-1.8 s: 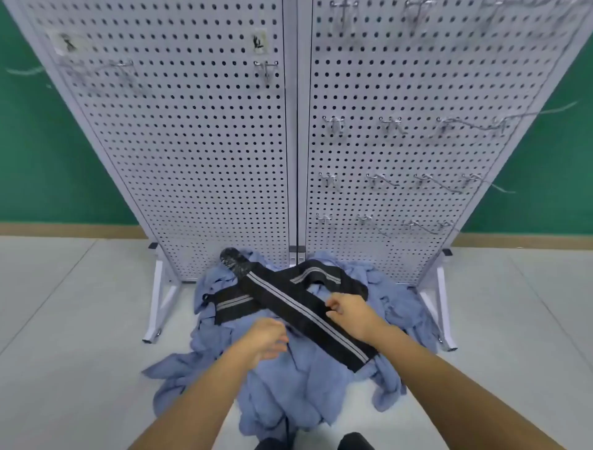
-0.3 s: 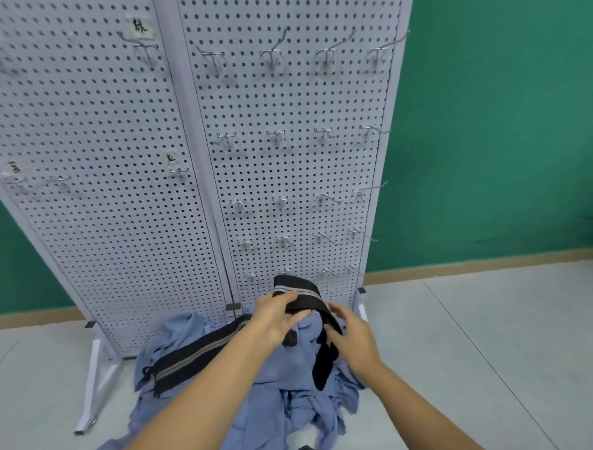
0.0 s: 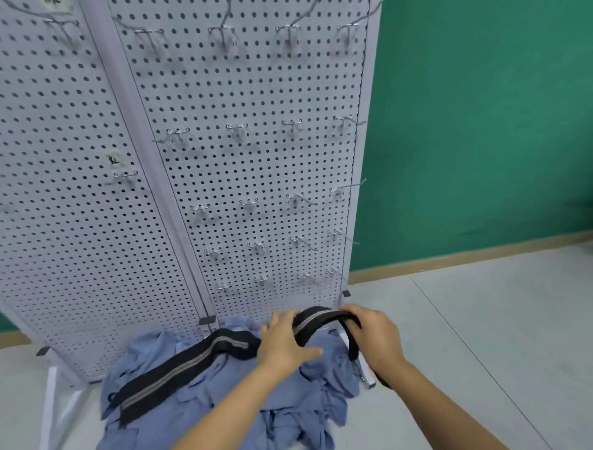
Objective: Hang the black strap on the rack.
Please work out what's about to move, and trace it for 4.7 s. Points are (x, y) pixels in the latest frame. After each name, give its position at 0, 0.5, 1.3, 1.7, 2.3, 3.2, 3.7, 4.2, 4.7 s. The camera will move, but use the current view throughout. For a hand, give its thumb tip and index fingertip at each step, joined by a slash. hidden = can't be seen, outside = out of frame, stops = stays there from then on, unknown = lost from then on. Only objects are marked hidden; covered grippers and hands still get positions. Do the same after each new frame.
black strap with grey stripes: (322, 317) (351, 271) (346, 284) stops
black strap with grey stripes: (185, 367) (185, 367) (185, 367) (226, 344) (152, 380) (230, 350) (254, 310) (281, 299) (298, 303)
left hand: (321, 346)/(298, 310) (332, 289)/(335, 271) (322, 316)/(314, 310) (206, 346)/(205, 348) (207, 363)/(195, 347) (231, 325)/(215, 299) (247, 305)/(236, 313) (277, 358)/(266, 343) (267, 325)/(258, 293)
right hand: (347, 316)/(337, 304) (371, 272)/(358, 263) (369, 322)/(370, 304) (266, 355)/(264, 342) (219, 335)/(217, 338) (243, 312)/(224, 309) (251, 346)/(262, 301) (284, 307)/(287, 319) (304, 304)/(304, 290)

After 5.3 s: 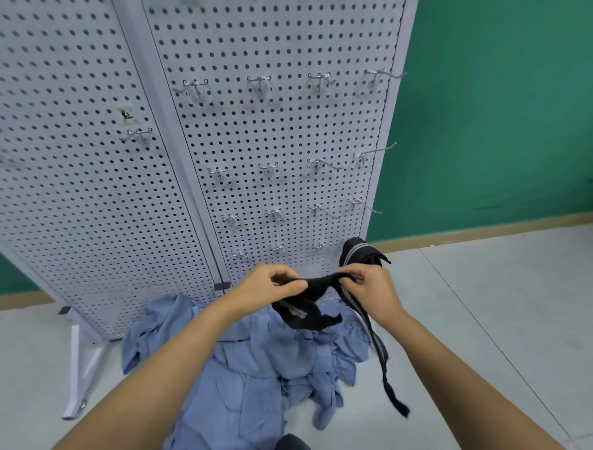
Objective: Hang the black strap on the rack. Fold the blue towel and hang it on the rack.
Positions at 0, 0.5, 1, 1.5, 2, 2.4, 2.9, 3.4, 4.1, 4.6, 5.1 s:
black strap with grey stripes: (315, 297) (330, 289) (319, 273) (342, 269) (337, 246) (331, 256) (330, 265) stops
blue towel: hidden hidden hidden hidden hidden hidden hidden (231, 329) (211, 288) (229, 302) (228, 314)
left hand: (307, 281)/(305, 284) (331, 280)/(328, 267) (326, 276)/(314, 277) (332, 277)/(333, 264) (321, 248)/(322, 244) (330, 268)/(316, 245) (248, 312)/(246, 310) (225, 334)/(225, 327) (186, 210)/(188, 226) (203, 191)/(178, 221) (177, 83)/(216, 109)
right hand: (342, 280)/(335, 272) (338, 262)/(333, 250) (327, 307)/(337, 275) (356, 271)/(345, 254) (350, 249)/(346, 246) (338, 267)/(338, 247) (302, 313)/(297, 304) (241, 321)/(237, 312) (220, 246)/(235, 246) (237, 198)/(229, 185) (207, 212)/(214, 218)

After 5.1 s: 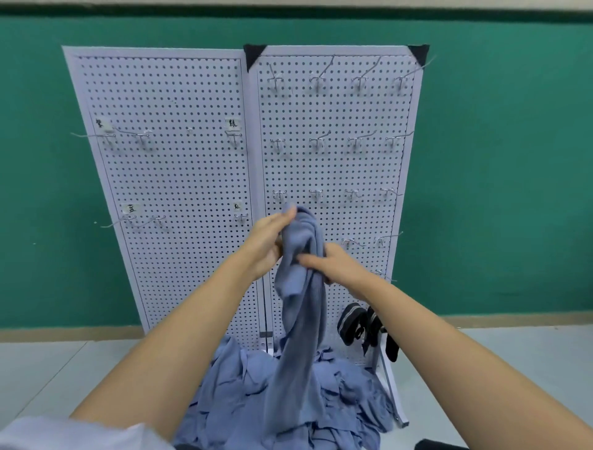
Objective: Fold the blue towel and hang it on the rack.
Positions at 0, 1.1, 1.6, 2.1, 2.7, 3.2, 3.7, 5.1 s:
blue towel: (300, 311) (312, 308) (298, 319) (278, 306) (281, 334) (283, 321) (278, 317) (290, 339)
left hand: (295, 205)/(305, 214) (288, 264)/(291, 269) (248, 235)/(259, 240) (231, 229)/(239, 231) (227, 260)/(227, 261) (217, 261)/(215, 260) (216, 262)/(206, 263) (269, 282)/(270, 285)
right hand: (295, 258)/(298, 262) (323, 250)/(313, 256) (331, 255)/(325, 258) (347, 255)/(340, 256) (344, 269)/(350, 261) (349, 268)/(349, 256) (348, 255)/(353, 252) (303, 284)/(305, 283)

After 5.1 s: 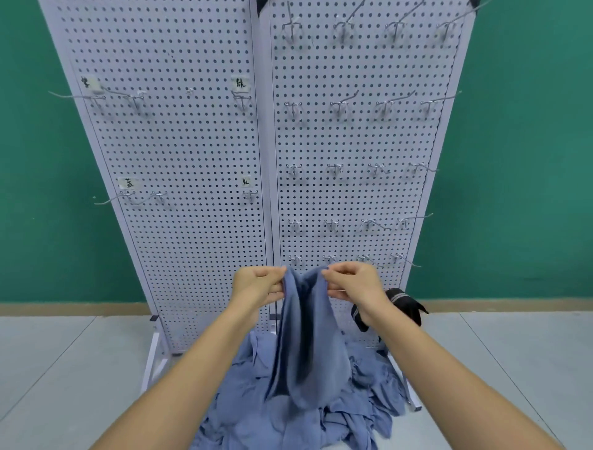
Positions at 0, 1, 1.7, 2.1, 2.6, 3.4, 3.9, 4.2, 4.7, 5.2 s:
blue towel: (309, 334) (302, 334) (311, 365) (293, 321) (311, 279) (307, 284) (301, 282) (305, 289) (309, 278) (318, 308)
left hand: (284, 269)/(285, 273) (291, 266)/(301, 266) (268, 276)/(276, 285) (277, 267)/(284, 271) (296, 305)/(295, 331) (241, 279)/(240, 277) (222, 270)/(228, 287) (241, 328)/(254, 312) (320, 310)/(297, 289) (305, 303)/(310, 298)
right hand: (322, 273)/(325, 272) (303, 293)/(314, 291) (312, 302)/(317, 285) (300, 289)/(320, 296) (308, 215)/(310, 224) (384, 271)/(381, 269) (384, 251)/(380, 262) (345, 245)/(343, 230) (313, 238)/(311, 235) (327, 322)/(328, 295)

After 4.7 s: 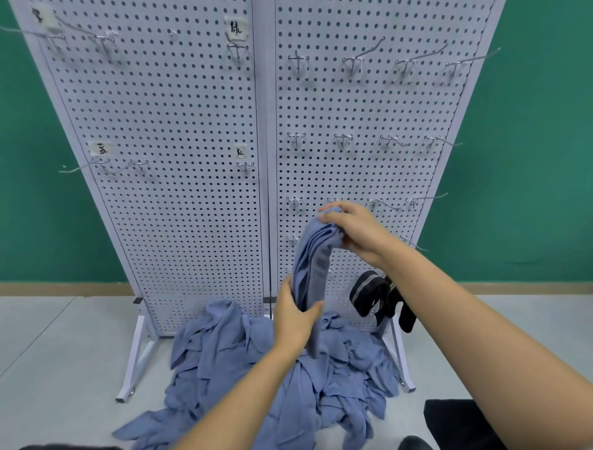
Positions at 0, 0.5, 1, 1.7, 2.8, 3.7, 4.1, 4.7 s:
blue towel: (314, 263) (322, 294) (343, 295) (337, 281) (333, 299) stops
blue towel: hidden hidden hidden hidden (268, 349) (267, 303) (269, 303) (298, 320)
left hand: (324, 297)/(298, 273) (307, 288)/(311, 283) (328, 307)/(330, 292) (322, 292)/(322, 270) (260, 356)/(250, 342) (265, 235)/(269, 240) (289, 230)/(291, 236) (316, 297)/(311, 293)
right hand: (319, 217)/(317, 214) (330, 309)/(331, 280) (353, 293)/(347, 280) (344, 297)/(344, 289) (287, 349)/(283, 337) (287, 258)/(283, 249) (291, 255)/(290, 255) (305, 247)/(299, 241)

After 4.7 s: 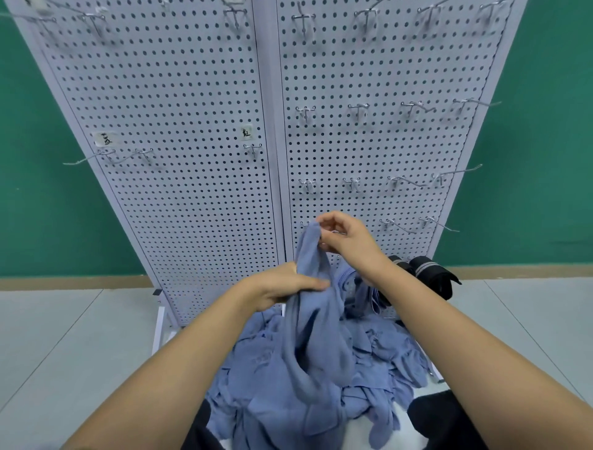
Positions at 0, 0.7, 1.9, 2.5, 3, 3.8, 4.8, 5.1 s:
blue towel: (314, 311) (304, 272) (300, 293) (298, 293) (297, 302) (310, 310) (315, 285) (311, 258)
left hand: (333, 285)/(328, 281) (277, 209)/(286, 217) (220, 237)/(217, 236) (214, 250)/(215, 255) (219, 236)/(224, 238) (315, 232)/(313, 233) (267, 263)/(265, 255) (280, 305)/(280, 326)
right hand: (319, 231)/(313, 225) (354, 232)/(342, 240) (382, 231)/(384, 228) (378, 243)/(383, 245) (371, 233)/(371, 234) (326, 241)/(311, 236) (301, 216)/(312, 224) (313, 156)/(324, 171)

